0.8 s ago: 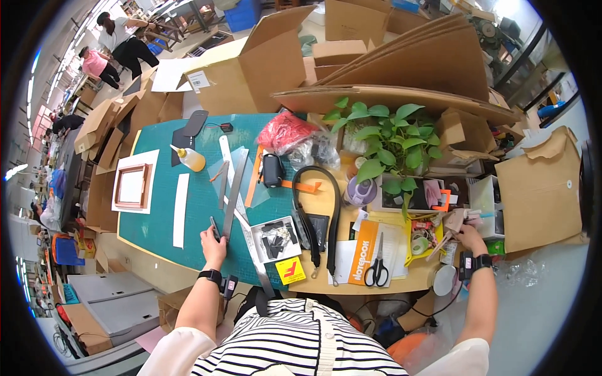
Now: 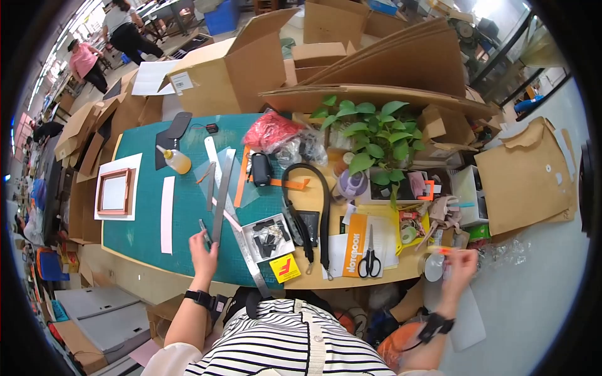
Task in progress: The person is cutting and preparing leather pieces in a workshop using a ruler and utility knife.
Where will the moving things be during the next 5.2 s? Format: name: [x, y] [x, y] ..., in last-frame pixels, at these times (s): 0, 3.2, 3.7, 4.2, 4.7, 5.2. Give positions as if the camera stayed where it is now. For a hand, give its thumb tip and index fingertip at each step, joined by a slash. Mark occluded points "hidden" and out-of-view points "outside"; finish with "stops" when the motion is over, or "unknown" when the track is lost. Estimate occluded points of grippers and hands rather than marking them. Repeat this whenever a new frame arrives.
yellow blade case: [446, 251] hidden [91, 249] hidden hidden hidden

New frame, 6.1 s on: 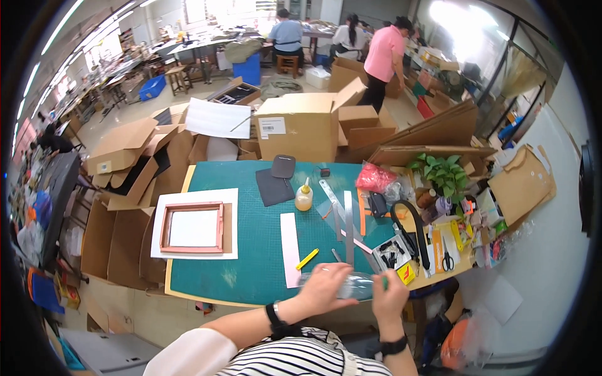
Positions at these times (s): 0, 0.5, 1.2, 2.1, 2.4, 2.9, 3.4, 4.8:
silver utility knife: [338, 258] [338, 258] hidden [340, 265] [342, 270] [309, 263] [277, 251] [285, 255]
clear plastic bottle: [343, 285] [252, 306] [275, 259] [313, 204] stops
green bottle cap: [385, 283] [348, 255] [316, 229] stops
left hand: [355, 301]/[350, 269] [248, 314]/[267, 304] [285, 271]/[272, 251] [320, 216]/[307, 192] [317, 217]/[299, 194] [302, 261]/[310, 264] [270, 247]/[276, 248] [277, 249]/[282, 247]
right hand: [373, 274]/[381, 280] [268, 301]/[271, 293] [314, 244]/[318, 232] [341, 280]/[347, 273] [343, 281]/[348, 277] [312, 280]/[306, 283] [314, 288]/[308, 287] [317, 281]/[312, 283]

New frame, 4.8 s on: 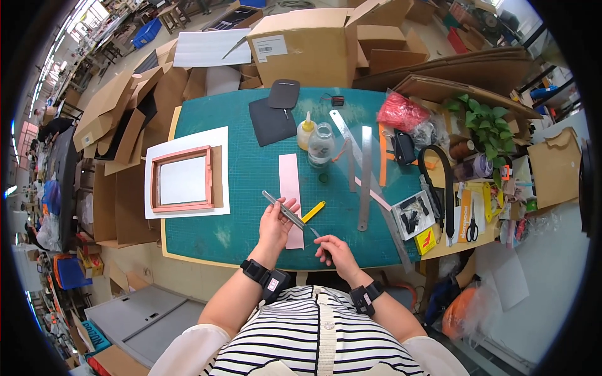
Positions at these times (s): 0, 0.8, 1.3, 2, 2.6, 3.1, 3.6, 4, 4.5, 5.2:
silver utility knife: [284, 211] [255, 225] [250, 230] [261, 215] stops
yellow blade case: [313, 211] [313, 211] [313, 211] [313, 211] [291, 217] [276, 219] [258, 209] [265, 214] [266, 218] [262, 218]
small yellow case cap: hidden hidden hidden hidden hidden hidden [318, 210] [327, 196] stops
short knife blade: [315, 233] [327, 190] [337, 151] hidden hidden hidden hidden hidden hidden hidden
left hand: [276, 202]/[283, 198] [248, 218]/[255, 214] [245, 222]/[252, 219] [261, 227]/[255, 211] [290, 217]/[298, 217] [278, 209]/[289, 210] [252, 206]/[261, 203] [260, 211]/[270, 206] [270, 219]/[269, 207] [266, 219]/[266, 209]
right hand: [322, 243]/[316, 244] [321, 233]/[321, 230] [348, 144]/[354, 145] [326, 198]/[326, 189] [298, 229]/[307, 228] [277, 228]/[278, 232] [321, 215]/[330, 207] [284, 223]/[284, 224] [278, 232]/[278, 227] [283, 230]/[285, 231]

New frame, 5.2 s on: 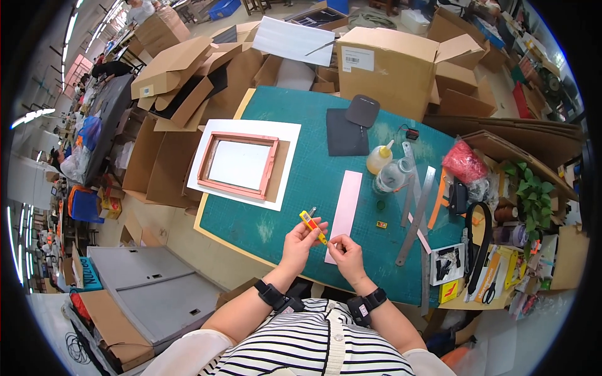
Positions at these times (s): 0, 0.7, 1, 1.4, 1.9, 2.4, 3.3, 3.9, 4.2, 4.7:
yellow blade case: [314, 227] [297, 224] [299, 228] [307, 230] [307, 232] [307, 234] [316, 263] stops
long snap-off knife blade: hidden hidden hidden hidden [328, 241] [329, 241] [335, 253] stops
left hand: [317, 230]/[319, 219] [304, 229]/[304, 220] [303, 233]/[304, 227] [307, 233]/[312, 230] [308, 234]/[313, 232] [309, 238]/[314, 234] [331, 253]/[334, 253] [331, 252]/[331, 255] stops
right hand: [328, 243]/[330, 245] [345, 254]/[347, 258] [348, 256]/[350, 259] [335, 240]/[338, 241] [334, 244]/[337, 246] [336, 244]/[338, 246] [338, 249]/[340, 250] [348, 243]/[349, 246] [342, 247]/[343, 249] [342, 247]/[344, 250]

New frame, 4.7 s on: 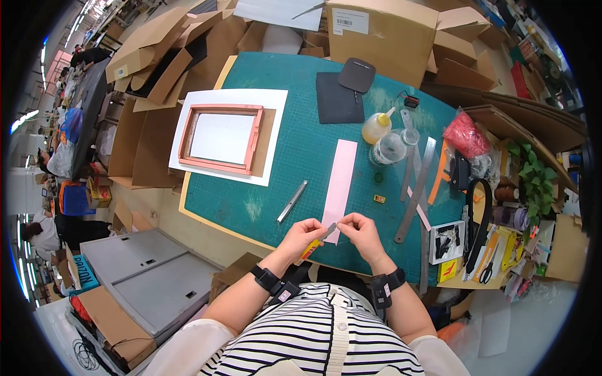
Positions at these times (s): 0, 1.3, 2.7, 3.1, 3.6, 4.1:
yellow blade case: [310, 249] [313, 264] [278, 246] [270, 225] [277, 211] [315, 227]
small yellow case cap: [379, 198] [379, 198] [376, 198] [383, 200] [378, 201] [334, 237]
long snap-off knife blade: [331, 228] [369, 220] [363, 221] stops
left hand: [325, 228]/[324, 231] [326, 252]/[334, 243] [280, 253]/[282, 243] [267, 232]/[271, 224] [269, 217]/[277, 210] [310, 230]/[318, 226]
right hand: [338, 224]/[339, 227] [346, 228]/[346, 233] [373, 200]/[376, 191] [357, 205]/[358, 204] [375, 201]/[379, 203] [336, 239]/[338, 237]

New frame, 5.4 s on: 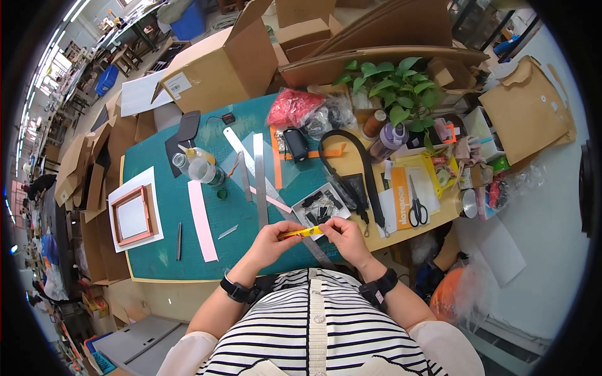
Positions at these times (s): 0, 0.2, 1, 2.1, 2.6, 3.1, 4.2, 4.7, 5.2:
yellow blade case: [301, 233] [306, 229] [305, 222] [413, 194] [480, 165] hidden hidden hidden hidden
left hand: [300, 239]/[304, 231] [305, 235]/[310, 226] [308, 229]/[314, 217] [362, 198]/[363, 195] [293, 222]/[295, 219] [263, 236]/[263, 233] [187, 265]/[187, 263] [188, 251]/[182, 245] [190, 249]/[188, 246]
right hand: [321, 226]/[321, 231] [327, 222]/[328, 228] [321, 217]/[323, 224] [425, 194]/[421, 206] [491, 167]/[486, 176] [498, 177]/[494, 177] [234, 233]/[232, 234] [243, 218]/[241, 211] [245, 230]/[246, 227]

